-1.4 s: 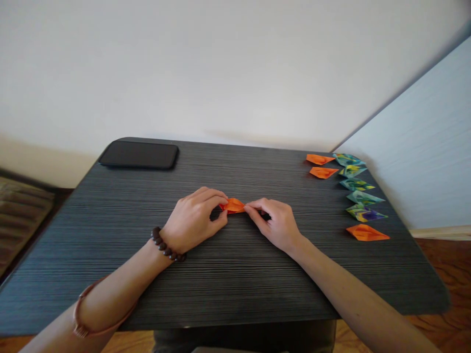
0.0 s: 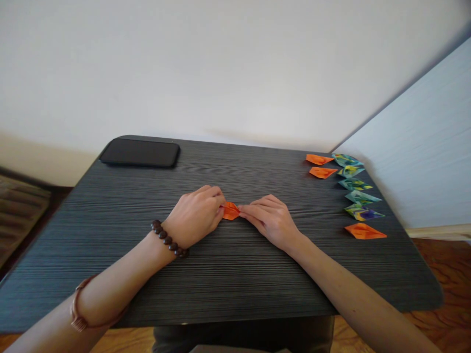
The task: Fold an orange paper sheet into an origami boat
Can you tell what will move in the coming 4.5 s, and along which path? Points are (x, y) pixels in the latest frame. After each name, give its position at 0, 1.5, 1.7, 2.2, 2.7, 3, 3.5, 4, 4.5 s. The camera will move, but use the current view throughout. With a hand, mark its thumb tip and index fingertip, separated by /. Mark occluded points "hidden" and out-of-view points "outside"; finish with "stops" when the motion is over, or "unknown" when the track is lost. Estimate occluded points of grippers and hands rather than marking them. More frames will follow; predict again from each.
left hand: (223, 207)/(223, 212) (227, 210)/(224, 209) (227, 208)/(223, 199) (228, 210)/(231, 210) (228, 212)/(237, 216) (225, 211)/(235, 213) (231, 216)/(233, 217) (231, 215)/(234, 217) (231, 213)/(239, 209)
right hand: (244, 217)/(239, 213) (250, 210)/(255, 209) (248, 208)/(253, 200) (248, 211)/(245, 210) (246, 211)/(246, 209) (245, 216)/(243, 216) (240, 215)/(243, 213) (248, 216)/(247, 215) (245, 213)/(242, 212)

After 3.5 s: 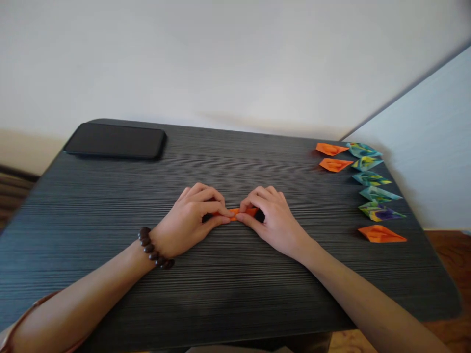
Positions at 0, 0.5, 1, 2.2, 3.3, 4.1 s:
folded orange paper: (235, 213) (238, 214) (236, 211) (234, 204) (231, 197) (232, 208)
left hand: (228, 219)/(231, 218) (229, 217)/(232, 218) (228, 215)/(237, 209) (223, 211)/(226, 197) (209, 194)/(213, 188) (223, 211)/(230, 207)
right hand: (238, 217)/(242, 214) (248, 218)/(247, 216) (244, 215)/(242, 212) (251, 210)/(250, 203) (255, 207)/(246, 199) (245, 213)/(238, 208)

